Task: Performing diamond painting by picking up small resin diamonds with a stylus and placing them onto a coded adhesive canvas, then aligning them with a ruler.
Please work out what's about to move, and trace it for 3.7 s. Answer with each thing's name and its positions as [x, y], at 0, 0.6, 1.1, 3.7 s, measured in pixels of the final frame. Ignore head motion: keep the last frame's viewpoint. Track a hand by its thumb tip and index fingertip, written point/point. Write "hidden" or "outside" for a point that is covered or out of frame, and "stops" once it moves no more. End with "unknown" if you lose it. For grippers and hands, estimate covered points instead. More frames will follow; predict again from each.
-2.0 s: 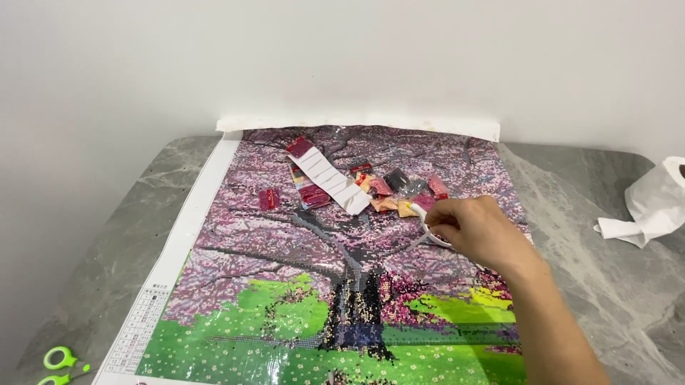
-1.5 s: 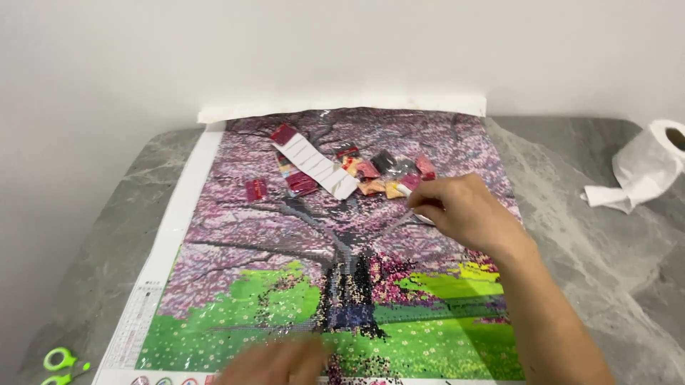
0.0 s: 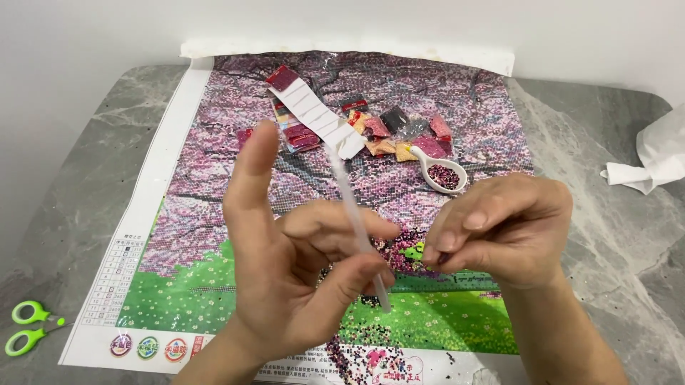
translucent white stylus pen: [360, 230] [333, 259] [341, 264] [400, 252]
small dark red lump: [443, 258] [443, 282] hidden hidden
left hand: [374, 248]/[267, 130] [362, 272]/[394, 268] [378, 271]/[400, 272] [430, 267]/[441, 267]
right hand: [450, 276]/[466, 230] [455, 293]/[465, 253] [449, 300]/[456, 259] outside

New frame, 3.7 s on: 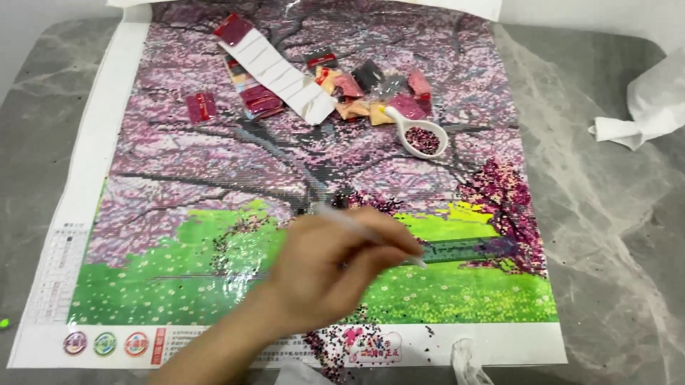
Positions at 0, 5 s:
translucent white stylus pen: [369, 234] [351, 196]
left hand: [404, 250]/[417, 250] [369, 212]/[372, 207]

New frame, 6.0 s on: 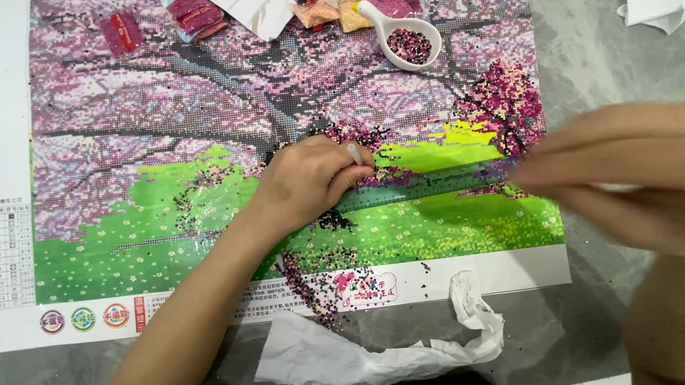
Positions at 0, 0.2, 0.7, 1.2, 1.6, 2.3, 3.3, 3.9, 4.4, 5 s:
translucent white stylus pen: [358, 158] [357, 158] [343, 145] [331, 136] [366, 196] [411, 272] stops
transparent blue ruler: [405, 188] [405, 188] [399, 190] [406, 188] [403, 191] [392, 175] stops
left hand: [372, 171]/[370, 169] [373, 170]/[372, 168] [360, 157]/[360, 153] [350, 149]/[355, 143] [400, 279]/[406, 269] [355, 194]/[361, 192] [338, 190]/[335, 204] [360, 191]/[364, 202] [358, 195]/[360, 210] [314, 194]/[316, 210]
right hand: [534, 187]/[511, 171] [445, 196]/[420, 193] [416, 191]/[371, 170] [407, 195]/[369, 170] [453, 204]/[396, 178] [432, 192]/[389, 179] [441, 193]/[399, 177] [443, 190]/[404, 180] [445, 191]/[406, 181] [449, 191]/[408, 181]

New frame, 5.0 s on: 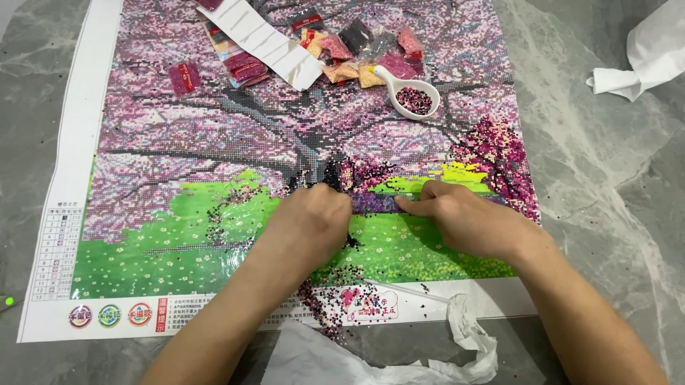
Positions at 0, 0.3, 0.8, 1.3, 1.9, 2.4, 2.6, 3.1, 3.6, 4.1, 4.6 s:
translucent white stylus pen: [410, 290] [410, 290] [410, 290] [410, 290] [410, 290] [410, 290] [410, 290] [410, 290] [398, 268] [377, 231] [364, 248]
transparent blue ruler: [397, 203] [396, 203] [396, 203] [395, 204] [393, 204] [389, 204] [389, 203] [393, 203] [393, 202] [393, 203] [379, 205]
left hand: [326, 214]/[327, 229] [316, 206]/[315, 221] [339, 217]/[340, 227] [372, 209]/[384, 208] [382, 207]/[395, 204] [353, 201]/[366, 203] [341, 206]/[348, 198] [360, 243]/[371, 248] [412, 297]/[414, 292] [376, 254]/[393, 252] [396, 272]/[403, 261]
right hand: [444, 218]/[408, 208] [440, 217]/[408, 209] [440, 215]/[408, 209] [434, 217]/[408, 211] [439, 214]/[412, 218] [434, 215]/[407, 214] [433, 214]/[407, 213] [432, 214]/[406, 212] [427, 216]/[395, 203] [425, 216]/[394, 204] [440, 303]/[442, 238]

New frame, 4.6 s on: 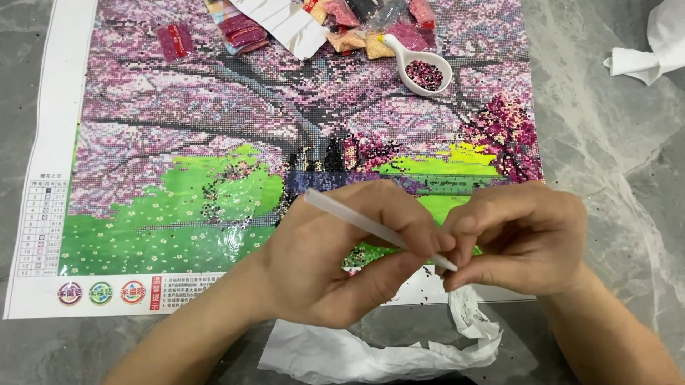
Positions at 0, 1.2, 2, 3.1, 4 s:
translucent white stylus pen: [381, 231] [392, 245] [390, 246] [386, 201] [381, 189]
left hand: [417, 258]/[425, 247] [410, 283]/[425, 275] [416, 281]/[427, 277] [413, 232]/[415, 218] [396, 192]/[405, 202]
right hand: [453, 290]/[461, 223] [462, 299]/[495, 278] [461, 298]/[488, 280] [465, 296]/[488, 285] [438, 250]/[461, 243]

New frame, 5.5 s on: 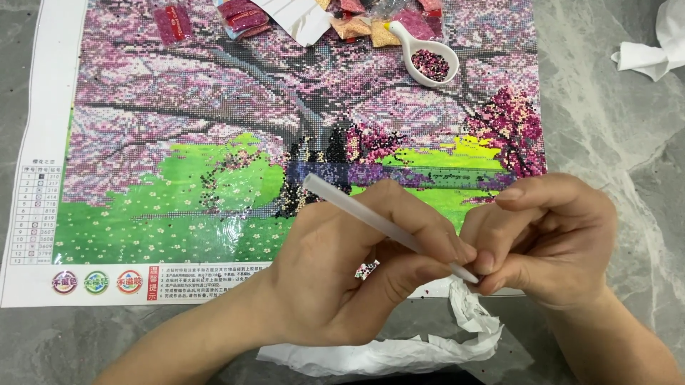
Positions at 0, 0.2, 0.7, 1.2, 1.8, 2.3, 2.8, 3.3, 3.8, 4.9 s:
translucent white stylus pen: [391, 230] [393, 231] [386, 222] [399, 215] [401, 228] [401, 231] [400, 215] [355, 150] [320, 115] [294, 97]
transparent blue ruler: [402, 176] [402, 176] [402, 176] [402, 176] [402, 176] [405, 171] [406, 170] [396, 165] [373, 137] [371, 119]
small dark red lump: [477, 279] [479, 279] hidden hidden [431, 238] [431, 238] [431, 238] [431, 238] hidden hidden
left hand: [440, 258]/[448, 250] [445, 262]/[451, 253] [441, 255]/[450, 252] [397, 233]/[395, 234] [392, 242]/[386, 248] [393, 242]/[383, 246] [409, 243]/[412, 239] [379, 184]/[377, 173] [343, 127]/[345, 114] [319, 103]/[320, 94]
right hand: [485, 291]/[507, 198] [487, 288]/[509, 195] [486, 273]/[502, 178] [426, 213]/[410, 205] [428, 207]/[409, 191] [419, 207]/[394, 175] [416, 218]/[387, 186] [393, 207]/[383, 190] [382, 204]/[376, 197] [380, 197]/[378, 193]

